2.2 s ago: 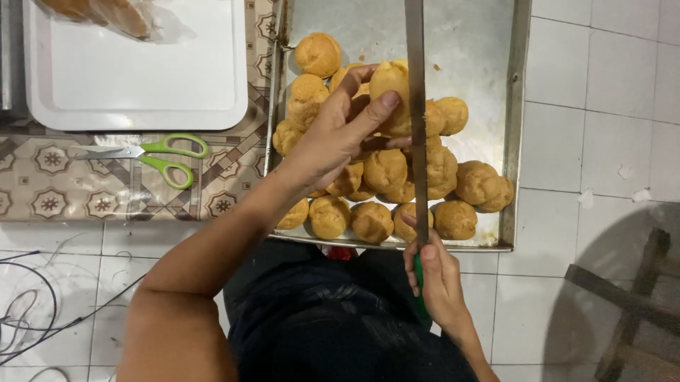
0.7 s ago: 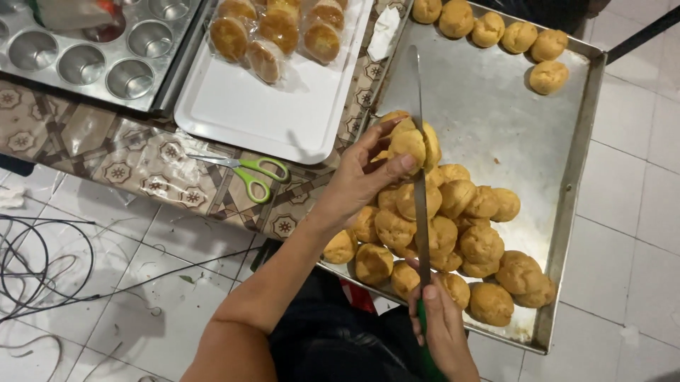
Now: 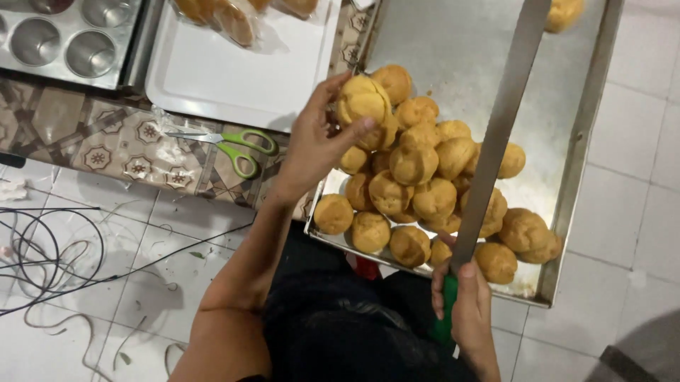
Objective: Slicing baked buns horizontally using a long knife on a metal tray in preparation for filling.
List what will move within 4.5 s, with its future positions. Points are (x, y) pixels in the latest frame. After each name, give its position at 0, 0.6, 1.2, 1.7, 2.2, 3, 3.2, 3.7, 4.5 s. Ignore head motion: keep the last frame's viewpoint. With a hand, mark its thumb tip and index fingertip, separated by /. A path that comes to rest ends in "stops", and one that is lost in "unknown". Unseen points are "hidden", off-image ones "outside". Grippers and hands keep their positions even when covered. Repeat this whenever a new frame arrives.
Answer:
long serrated knife with green handle: (493, 154) (534, 175) (572, 179) (636, 192) (622, 197) (502, 151) (487, 150) (461, 139) (517, 124)
golden baked bun: (362, 103) (412, 105) (400, 99) stops
golden baked bun: (563, 12) (563, 12) (563, 12) (582, 30) (561, 42) (498, 79) (475, 83) (449, 101) (411, 95)
left hand: (375, 121)/(354, 70) (419, 121)/(404, 78) (424, 38)/(408, 6) (563, 51)/(567, 29) unknown
right hand: (469, 261)/(445, 234) (505, 266)/(478, 241) (541, 255)/(510, 233) (588, 268)/(544, 249) (582, 271)/(542, 248) (493, 250)/(457, 225) (481, 255)/(448, 229) (460, 237)/(433, 217) (482, 242)/(454, 217)

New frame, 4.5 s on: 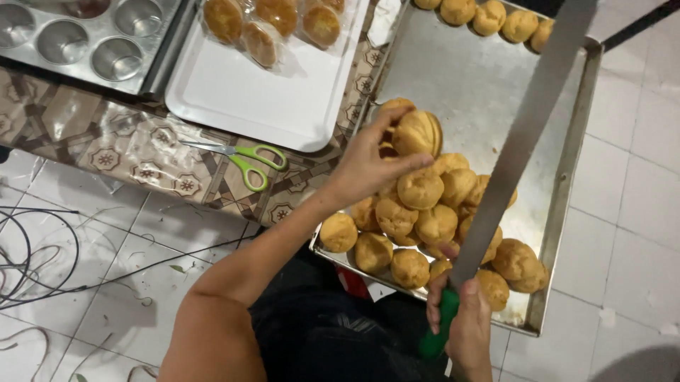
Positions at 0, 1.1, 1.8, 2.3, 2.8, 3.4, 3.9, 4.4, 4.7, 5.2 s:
long serrated knife with green handle: (509, 170) (579, 217) (578, 217) (529, 193) (480, 192) (463, 198) (453, 197) (548, 203) (563, 214) (564, 204)
golden baked bun: (418, 136) (433, 104) stops
golden baked bun: (427, 2) hidden hidden (512, 49) (506, 136) (490, 146) (479, 145) (448, 80) (447, 100) (451, 108)
left hand: (426, 163)/(413, 110) (443, 53)/(428, 33) (427, 49)/(440, 14) (490, 81)/(497, 36) (482, 173)/(489, 111) (472, 177)/(470, 116) (465, 175)/(462, 121) (447, 105)/(434, 60) (441, 117)/(431, 81) (452, 59)/(447, 22)
right hand: (472, 278)/(445, 249) (534, 284)/(503, 260) (537, 279)/(507, 258) (508, 275)/(475, 249) (469, 290)/(437, 260) (459, 283)/(434, 252) (451, 281)/(432, 252) (503, 291)/(477, 258) (521, 291)/(492, 260) (527, 280)/(495, 253)

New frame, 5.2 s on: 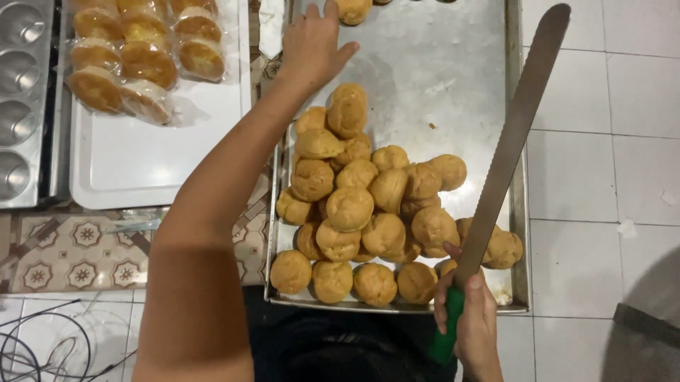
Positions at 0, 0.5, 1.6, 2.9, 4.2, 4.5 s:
long serrated knife with green handle: (500, 175) (508, 170) (395, 198) (372, 204) (524, 162) (505, 160)
golden baked bun: (354, 10) (354, 13) (341, 119) (299, 107) (313, 72) (313, 72)
left hand: (352, 44)/(330, 8) (348, 27)/outside (359, 166)/(337, 92) (318, 138)/(296, 81) (404, 6)/outside (411, 8)/outside
right hand: (478, 272)/(449, 243) (488, 260)/(460, 239) (412, 298)/(386, 266) (399, 296)/(375, 268) (502, 256)/(469, 235) (489, 253)/(455, 231)

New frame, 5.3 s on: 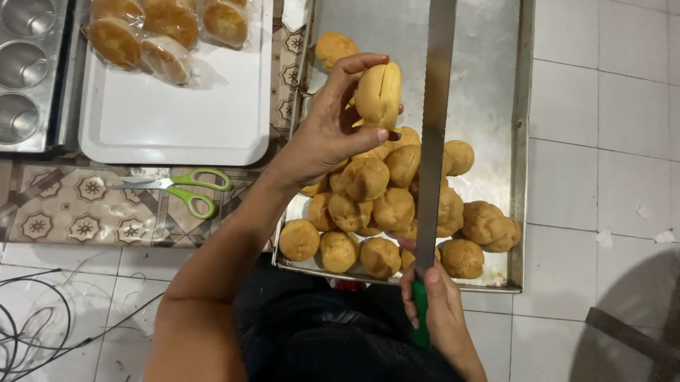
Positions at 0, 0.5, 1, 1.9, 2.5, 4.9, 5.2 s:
long serrated knife with green handle: (431, 159) (420, 166) (410, 170) (379, 174) (386, 157) (513, 148) (462, 140)
golden baked bun: (378, 95) (369, 105) (364, 108) (325, 112) (330, 113) hidden hidden
golden baked bun: outside outside outside outside outside (438, 5) (430, 45)
left hand: (383, 140)/(385, 63) (381, 140)/(366, 74) (374, 148)/(358, 80) (356, 137)/(326, 77) (358, 131)/(338, 85) (437, 12)/(430, 16) (443, 67)/(436, 14)
right hand: (434, 264)/(402, 238) (427, 271)/(397, 244) (423, 273)/(393, 247) (406, 262)/(381, 246) (403, 254)/(382, 234) (483, 230)/(455, 215) (451, 232)/(423, 214)

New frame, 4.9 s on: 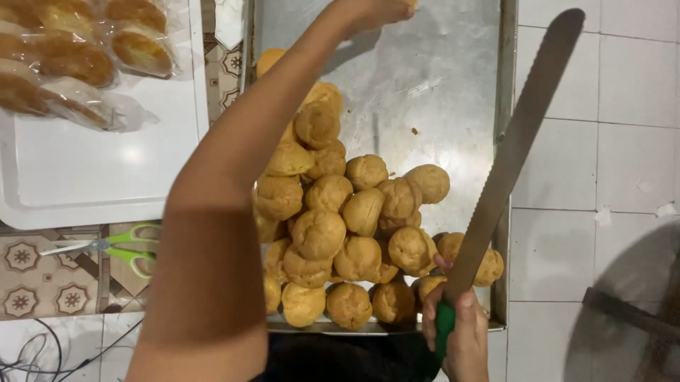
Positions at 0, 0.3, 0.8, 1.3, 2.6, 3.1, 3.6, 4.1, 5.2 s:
long serrated knife with green handle: (504, 186) (441, 190) (409, 220) (392, 220) (579, 192) (596, 208) (571, 199) (447, 199) (375, 229)
golden baked bun: (410, 5) (389, 100) (358, 171) (359, 182) hidden outside stops
golden baked bun: outside outside outside outside outside outside (418, 50) (392, 115) (345, 171)
left hand: (410, 16)/(403, 16) (405, 130)/(396, 54) (378, 206)/(363, 127) (369, 224)/(363, 156) unknown
right hand: (468, 289)/(440, 258) (431, 303)/(402, 267) (411, 338)/(384, 294) (400, 325)/(378, 285) (515, 295)/(483, 257) (533, 310)/(496, 269) (513, 305)/(478, 269) (439, 326)/(408, 282) (390, 339)/(368, 296)

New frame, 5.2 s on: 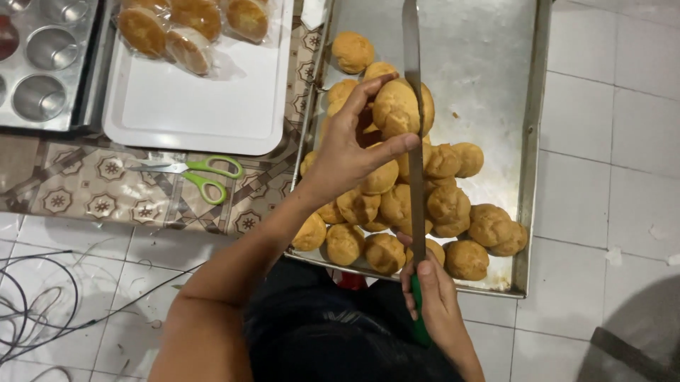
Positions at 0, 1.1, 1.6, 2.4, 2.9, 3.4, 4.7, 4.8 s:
long serrated knife with green handle: (416, 170) (539, 155) (572, 157) (546, 151) (488, 161) (431, 166) (399, 175) (386, 175)
golden baked bun: (352, 52) (352, 52) (352, 52) (361, 44) (402, 15) (406, 97) (329, 110) (315, 111)
golden baked bun: (403, 109) outside hidden hidden hidden hidden hidden hidden
left hand: (412, 144)/(398, 81) outside unknown
right hand: (424, 258)/(401, 235) (508, 236)/(476, 215) (530, 239)/(496, 224) (510, 233)/(479, 217) (474, 253)/(444, 231) (439, 268)/(408, 241) (423, 267)/(399, 247) (417, 266)/(394, 246)

